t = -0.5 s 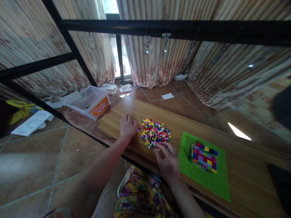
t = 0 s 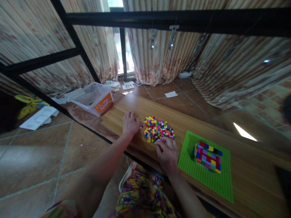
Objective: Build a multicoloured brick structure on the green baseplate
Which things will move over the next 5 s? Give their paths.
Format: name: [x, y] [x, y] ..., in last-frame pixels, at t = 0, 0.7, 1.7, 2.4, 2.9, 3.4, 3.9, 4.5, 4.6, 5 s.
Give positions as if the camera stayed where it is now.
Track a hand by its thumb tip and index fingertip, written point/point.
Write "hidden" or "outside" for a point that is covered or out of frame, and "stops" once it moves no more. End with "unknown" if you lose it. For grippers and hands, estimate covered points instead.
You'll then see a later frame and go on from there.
small pink brick: hidden hidden [177, 150] [209, 158] hidden hidden hidden hidden hidden hidden
small white brick: hidden [164, 148] [164, 148] [164, 148] [164, 148] [163, 148] [186, 151] [218, 154] [217, 152] [212, 150]
right hand: [159, 144]/[155, 144] [169, 152]/[170, 149] [180, 152]/[177, 150] [210, 160]/[207, 158] [171, 148]/[167, 149] [165, 148]/[163, 150] [175, 151]/[172, 152] [218, 156]/[213, 153] [217, 153]/[211, 151] [213, 150]/[208, 150]

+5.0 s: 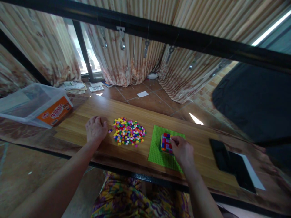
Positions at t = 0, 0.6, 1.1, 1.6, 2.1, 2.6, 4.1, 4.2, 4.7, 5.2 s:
small white brick: hidden hidden hidden hidden hidden hidden [142, 151] [144, 154] [149, 171] [180, 146]
left hand: [105, 122]/[101, 117] [105, 122]/[101, 117] [105, 122]/[101, 118] [105, 122]/[101, 118] [105, 122]/[101, 118] [105, 122]/[101, 118] [144, 150]/[145, 150] [146, 153]/[146, 154] [152, 172]/[149, 172] [144, 161]/[141, 160]
right hand: [173, 139]/[171, 140] [172, 139]/[169, 141] [172, 142]/[168, 140] [180, 148]/[178, 144] [138, 151]/[134, 150] [127, 144]/[124, 145] [144, 154]/[140, 146] [145, 156]/[141, 150] [151, 173]/[147, 176] [180, 148]/[177, 145]

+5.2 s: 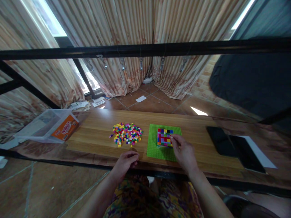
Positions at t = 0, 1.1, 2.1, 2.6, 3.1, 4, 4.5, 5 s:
left hand: [141, 156]/[139, 156] [140, 157]/[140, 158] [140, 157]/[140, 157] [140, 156]/[140, 157] [141, 157]/[140, 155] [132, 158]/[133, 160] [127, 148]/[128, 144] [127, 144]/[129, 144]
right hand: [171, 139]/[170, 138] [166, 132]/[167, 135] [171, 137]/[166, 135] [171, 138]/[166, 135] [159, 151]/[156, 148] [139, 155]/[138, 157] [139, 144]/[137, 142] [137, 143]/[136, 141]

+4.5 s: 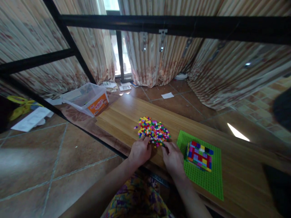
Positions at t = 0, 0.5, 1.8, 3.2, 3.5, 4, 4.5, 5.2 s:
small white brick: hidden [163, 144] [159, 157] [203, 151] stops
left hand: [149, 145]/[151, 142] [153, 143]/[154, 142] [161, 159]/[159, 160] [153, 143]/[154, 141] [153, 143]/[154, 141] [153, 143]/[155, 142] [153, 143]/[154, 142] [147, 147]/[149, 146]
right hand: [164, 147]/[162, 143] [164, 146]/[162, 143] [160, 156]/[157, 158] [204, 151]/[202, 151] [202, 150]/[200, 152] [202, 152]/[199, 152] [201, 153]/[197, 152] [178, 171]/[174, 166]

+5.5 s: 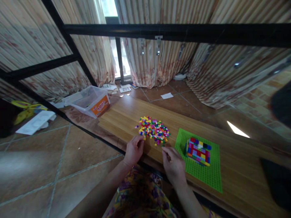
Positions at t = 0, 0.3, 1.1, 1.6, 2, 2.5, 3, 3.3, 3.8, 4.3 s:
small pale brick: hidden hidden hidden hidden [156, 150] [206, 159] [203, 147] [202, 146] [204, 147] [200, 146]
left hand: [143, 141]/[145, 140] [142, 140]/[145, 138] [141, 139]/[144, 136] [143, 140]/[146, 137] [157, 149]/[156, 153] [155, 147]/[154, 148] [152, 147]/[151, 147] stops
right hand: [164, 152]/[161, 149] [149, 140]/[146, 139] [146, 138]/[144, 139] [148, 139]/[147, 141] [158, 152]/[156, 155] [209, 163]/[204, 157] [207, 148]/[202, 147] [205, 147]/[200, 146] [207, 148]/[202, 147] [207, 152]/[198, 146]

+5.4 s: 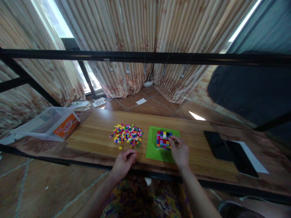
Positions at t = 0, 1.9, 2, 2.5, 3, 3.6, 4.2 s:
small orange brick: hidden [137, 154] [138, 154] [147, 156] [151, 166] [167, 165] [165, 162]
left hand: [136, 154]/[137, 155] [137, 153]/[138, 156] [138, 154]/[139, 155] [148, 154]/[149, 152] [152, 164]/[152, 159] [134, 159]/[135, 156] [121, 152]/[122, 146]
right hand: [170, 138]/[169, 138] [171, 135]/[171, 138] [174, 137]/[173, 139] [149, 158]/[146, 152] [149, 167]/[146, 173] [164, 165]/[161, 160] [166, 164]/[166, 161]

